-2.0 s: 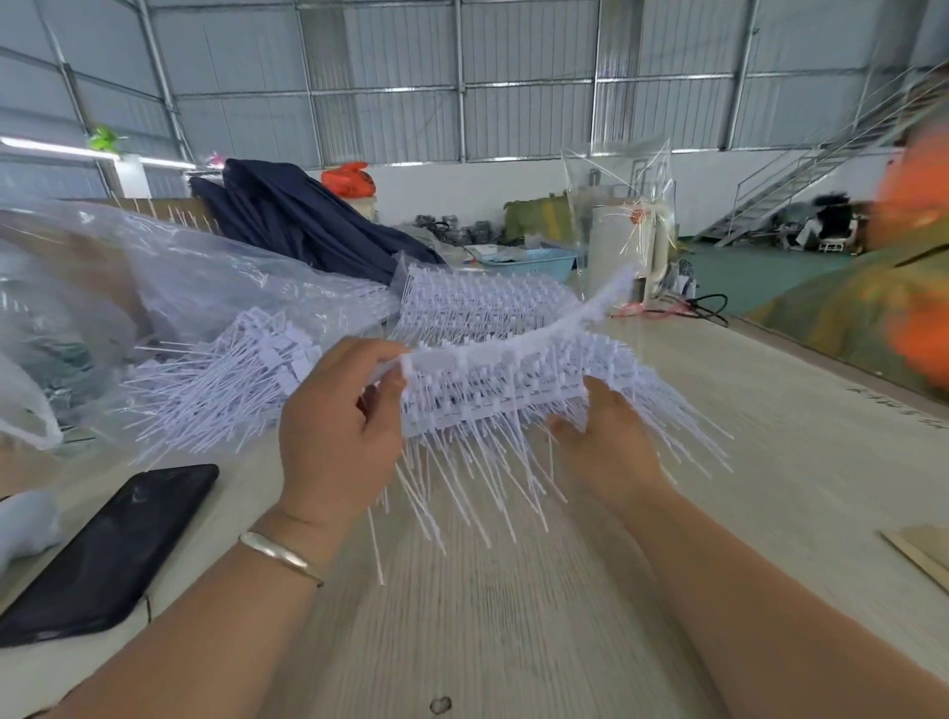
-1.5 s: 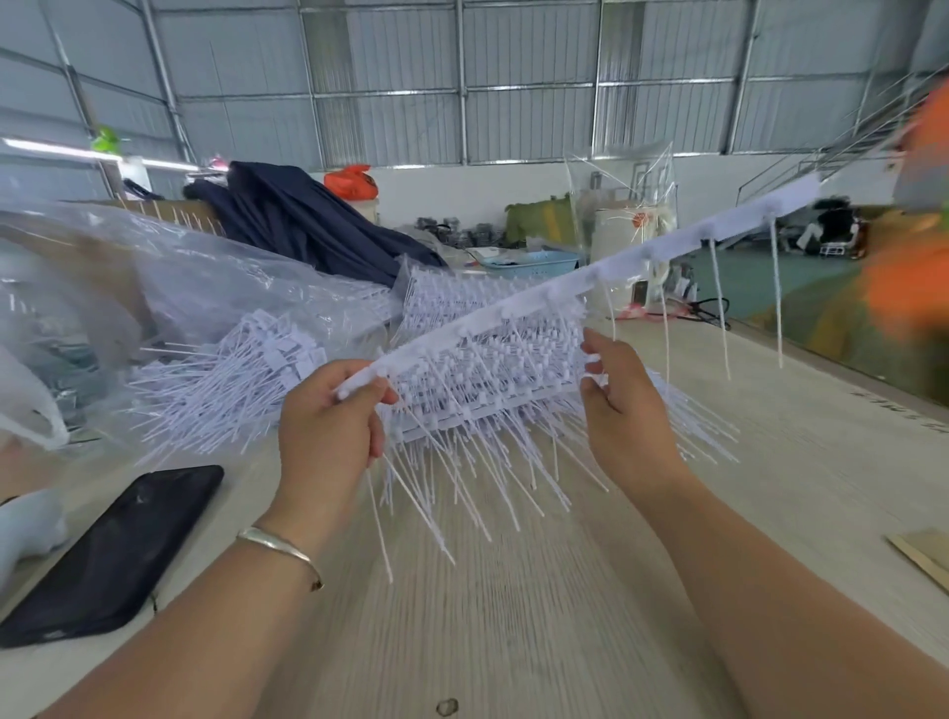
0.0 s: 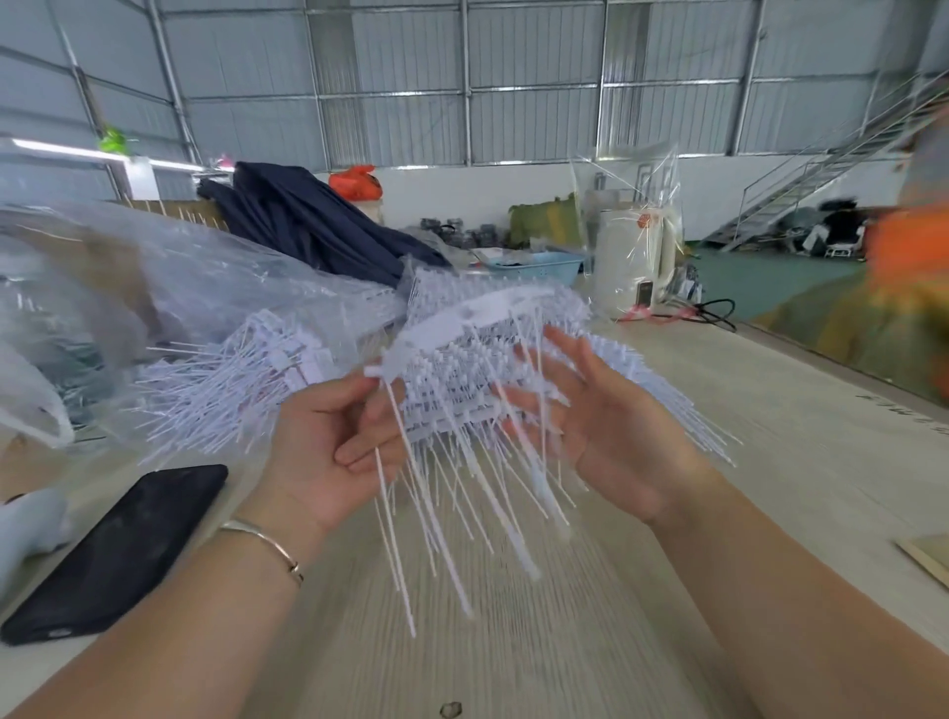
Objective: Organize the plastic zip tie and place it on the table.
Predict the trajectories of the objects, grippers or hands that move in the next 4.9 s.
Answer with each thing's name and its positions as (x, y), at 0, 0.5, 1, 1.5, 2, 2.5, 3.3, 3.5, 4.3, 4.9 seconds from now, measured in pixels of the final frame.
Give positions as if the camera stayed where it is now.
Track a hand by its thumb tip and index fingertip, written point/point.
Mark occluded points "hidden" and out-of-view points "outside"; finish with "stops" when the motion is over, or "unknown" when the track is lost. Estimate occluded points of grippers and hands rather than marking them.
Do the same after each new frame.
white plastic zip tie strip: (474, 319) (510, 335) (496, 309) (502, 374) (518, 379) (555, 408) (515, 411) (514, 408) (504, 416) (505, 434)
left hand: (391, 387)/(388, 375) (434, 413)/(449, 427) (453, 417)/(469, 424) (431, 451)/(438, 438) (434, 449)/(445, 450) (440, 457)/(454, 444) (466, 426)/(478, 419) (462, 411)/(471, 412) (492, 411)/(482, 428) (471, 424)/(481, 444)
right hand: (575, 341)/(538, 329) (587, 359)/(584, 270) (585, 343)/(554, 263) (599, 384)/(555, 343) (601, 392)/(576, 366) (616, 420)/(602, 412) (514, 404)/(503, 414) (505, 400)/(503, 416) (497, 406)/(491, 421) (507, 425)/(498, 430)

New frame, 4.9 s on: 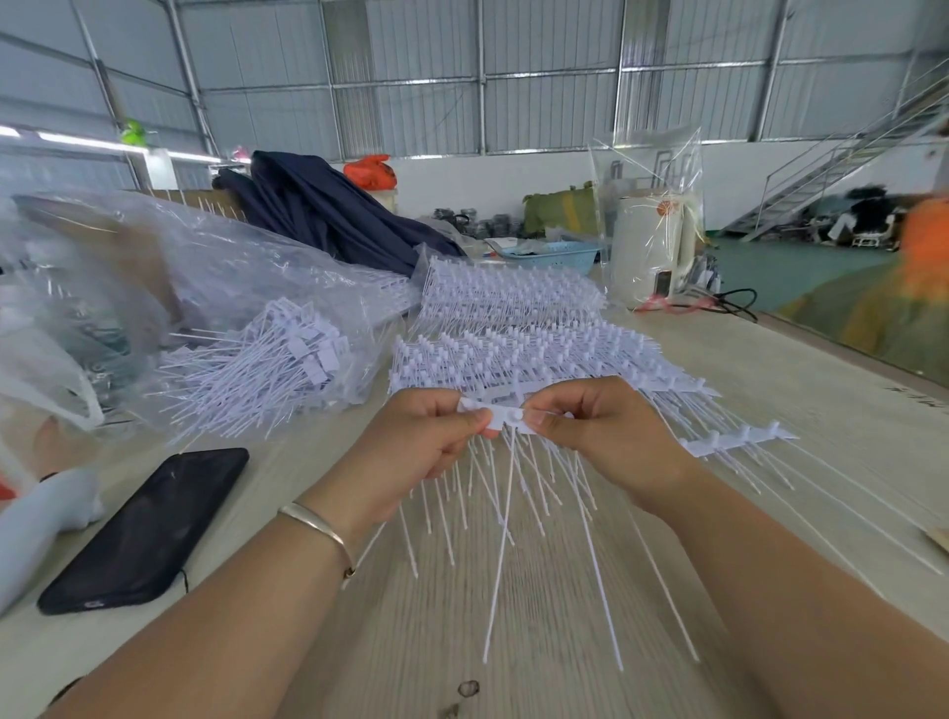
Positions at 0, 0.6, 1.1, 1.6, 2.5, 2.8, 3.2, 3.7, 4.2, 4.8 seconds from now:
white plastic zip tie strip: (522, 421) (530, 409) (530, 406) (527, 400) (518, 396) (525, 391) (523, 394) (524, 406) (521, 385) (513, 385)
left hand: (487, 411)/(497, 431) (475, 417)/(467, 416) (524, 396)/(537, 431) (495, 389)/(506, 416) (490, 377)/(491, 412) (496, 418)/(515, 413) (469, 368)/(525, 408) (502, 402)/(497, 405) (490, 384)/(498, 402) (517, 382)/(501, 409)
right hand: (524, 412)/(515, 416) (541, 389)/(529, 385) (530, 392)/(516, 380) (542, 390)/(541, 412) (517, 385)/(512, 396) (537, 382)/(525, 374) (539, 393)/(528, 372) (516, 401)/(526, 395) (537, 376)/(541, 402) (514, 380)/(518, 406)

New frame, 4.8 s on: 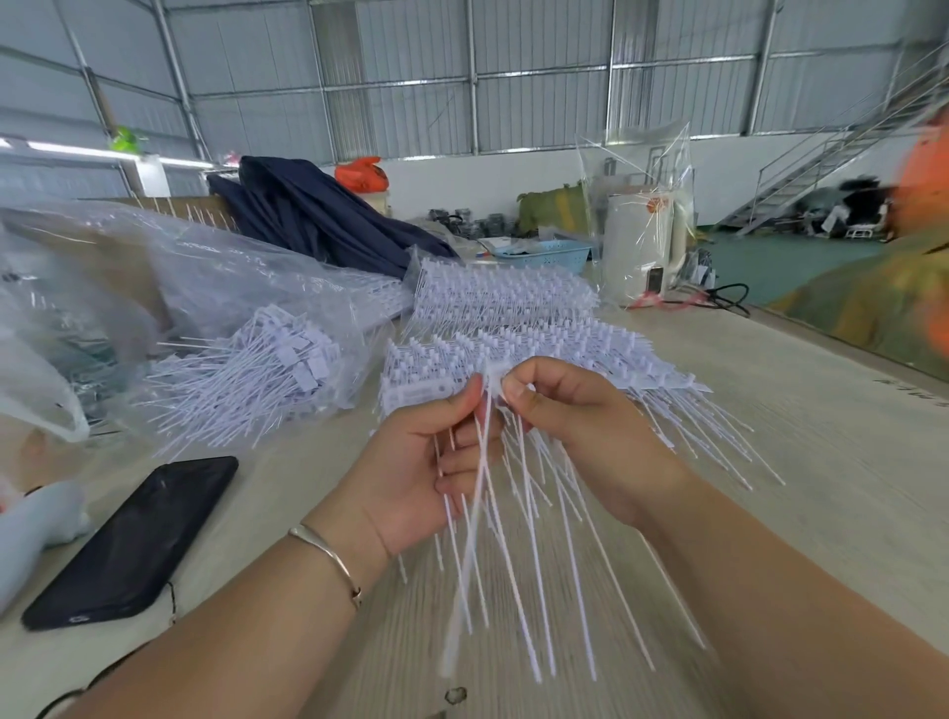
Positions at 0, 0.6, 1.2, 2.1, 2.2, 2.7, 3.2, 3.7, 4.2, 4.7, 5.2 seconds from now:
left hand: (500, 385)/(485, 413) (477, 392)/(468, 388) (470, 388)/(436, 406) (463, 366)/(447, 392) (490, 393)/(452, 399) (476, 395)/(447, 400) (514, 391)/(505, 420) (498, 400)/(499, 396) (479, 391)/(443, 405) (480, 383)/(474, 399) (476, 376)/(458, 414)
right hand: (498, 383)/(503, 409) (531, 397)/(525, 387) (522, 388)/(528, 404) (515, 387)/(518, 391) (520, 392)/(519, 388) (530, 381)/(540, 402) (507, 383)/(505, 408) (545, 395)/(536, 388) (535, 380)/(539, 397) (529, 373)/(530, 392) (520, 378)/(523, 395)

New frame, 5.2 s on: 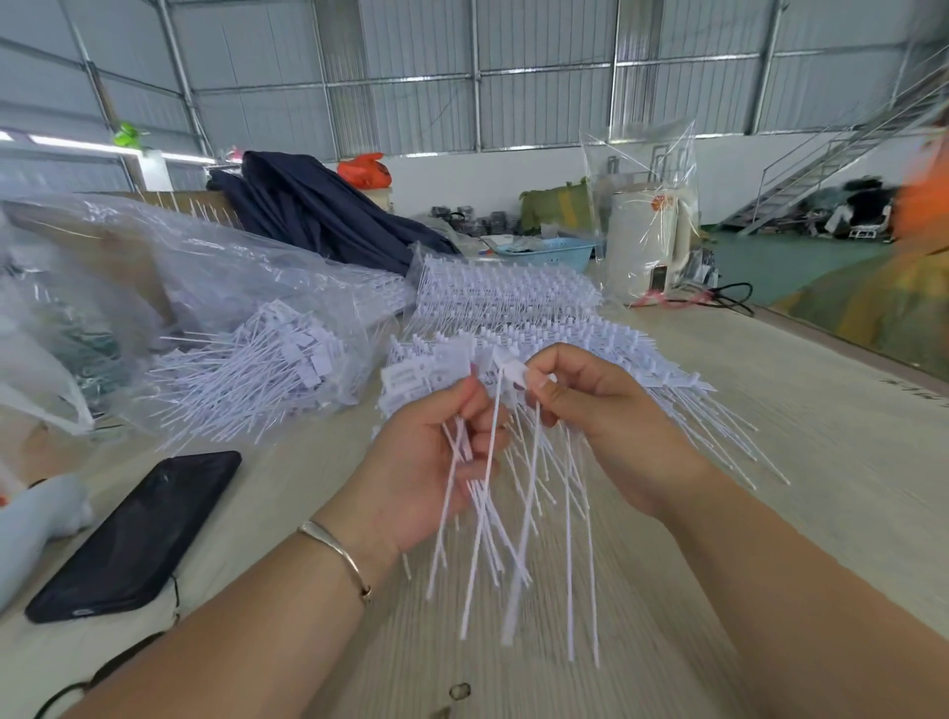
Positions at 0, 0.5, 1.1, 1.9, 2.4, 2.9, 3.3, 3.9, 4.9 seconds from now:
white plastic zip tie strip: (501, 379) (509, 396) (514, 385) (497, 374) (496, 380) (497, 387) (506, 412) (509, 387) (482, 395)
left hand: (481, 373)/(463, 411) (479, 388)/(438, 417) (472, 381)/(443, 415) (470, 371)/(496, 381) (518, 396)/(522, 433) (473, 377)/(455, 404) (487, 402)/(480, 425) (460, 387)/(488, 414) (509, 396)/(503, 411)
right hand: (526, 375)/(529, 392) (561, 387)/(556, 389) (569, 380)/(560, 374) (544, 363)/(561, 393) (513, 391)/(510, 412) (547, 390)/(553, 387) (555, 422)/(555, 406) (559, 395)/(553, 392) (521, 404)/(511, 399)

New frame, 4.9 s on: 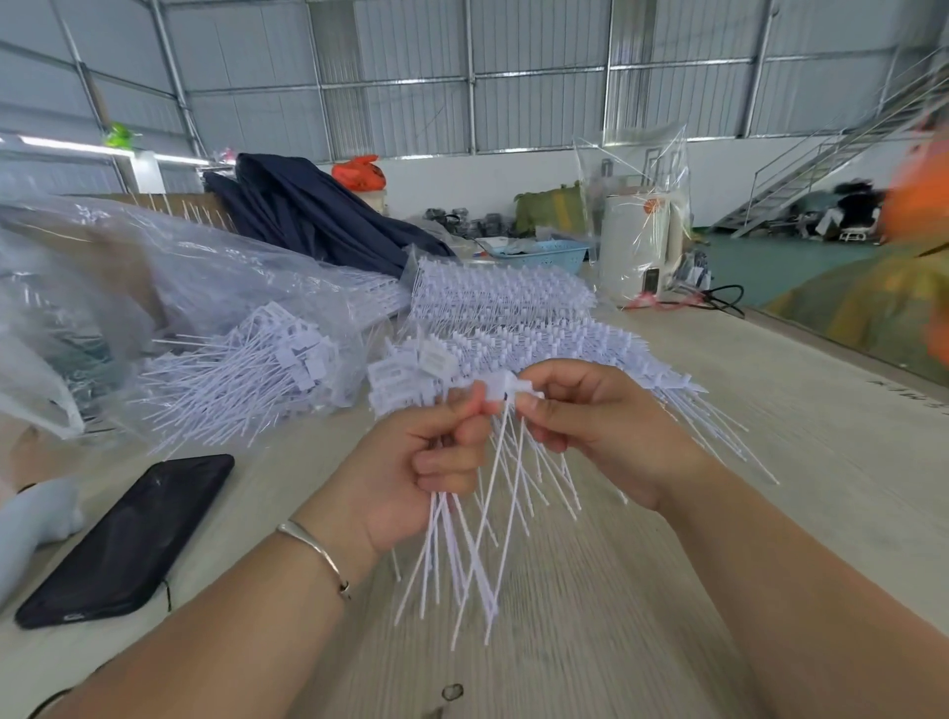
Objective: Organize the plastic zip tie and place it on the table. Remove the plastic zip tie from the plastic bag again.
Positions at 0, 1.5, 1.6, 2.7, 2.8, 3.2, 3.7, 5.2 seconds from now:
white plastic zip tie strip: (474, 397) (478, 396) (469, 409) (458, 406) (453, 394) (394, 325) (270, 315) (272, 329)
left hand: (500, 398)/(495, 413) (483, 392)/(491, 400) (497, 404)/(510, 412) (508, 402)/(532, 423) (499, 388)/(524, 408) (400, 364)/(387, 365) (254, 321)/(233, 316) (238, 364)/(250, 372)
right hand: (514, 406)/(504, 401) (540, 390)/(529, 377) (526, 396)/(513, 383) (543, 364)/(543, 368) (548, 358)/(543, 371) (540, 369)/(529, 386) (500, 389)/(494, 416) (497, 434)/(491, 436)

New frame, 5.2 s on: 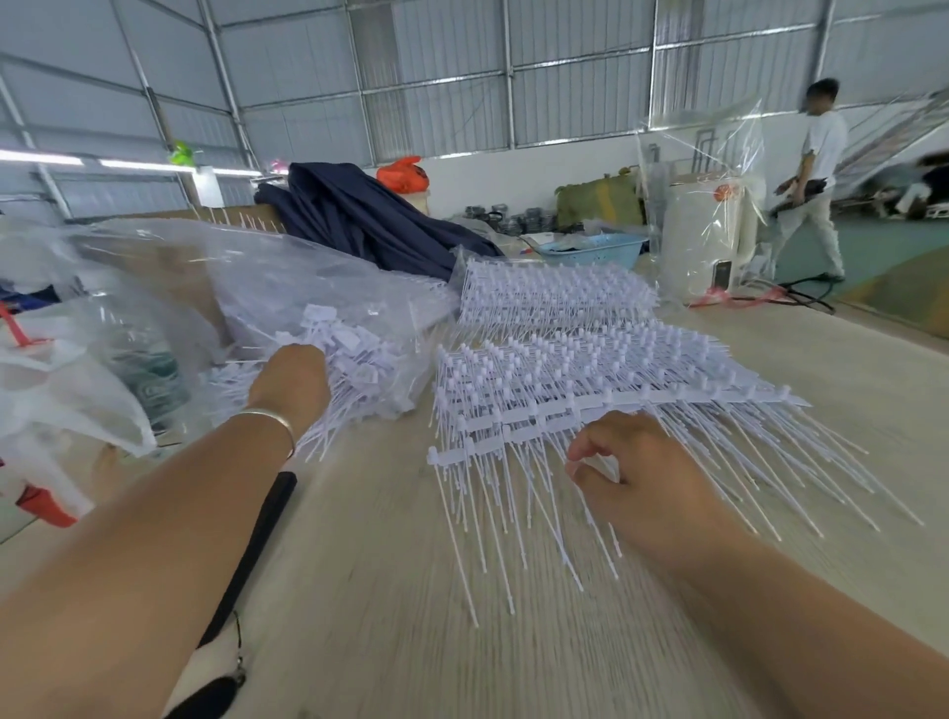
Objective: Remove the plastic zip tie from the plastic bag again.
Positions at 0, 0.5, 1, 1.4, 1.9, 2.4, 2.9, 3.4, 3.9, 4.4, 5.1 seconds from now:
white plastic zip tie strip: (593, 417) (593, 417) (599, 419) (609, 414) (607, 411) (616, 446) (604, 425) (588, 417) (597, 437) (591, 424) (585, 419)
left hand: (298, 377)/(309, 385) (451, 432)/(429, 451) (473, 408)/(456, 385) (487, 431)/(476, 442) (547, 416)/(547, 426) (531, 457)/(537, 451) (527, 436)/(528, 435) (544, 415)/(544, 443) (508, 389)/(540, 435) (532, 436)/(532, 441) (595, 455)/(579, 497)
right hand: (573, 458)/(566, 461) (580, 456)/(577, 463) (606, 460)/(603, 472) (600, 460)/(590, 468) (647, 371)/(644, 325) (586, 447)/(620, 469) (593, 428)/(611, 450) (598, 415)/(581, 426) (605, 435)/(586, 436) (602, 430)/(617, 445) (579, 445)/(569, 451)

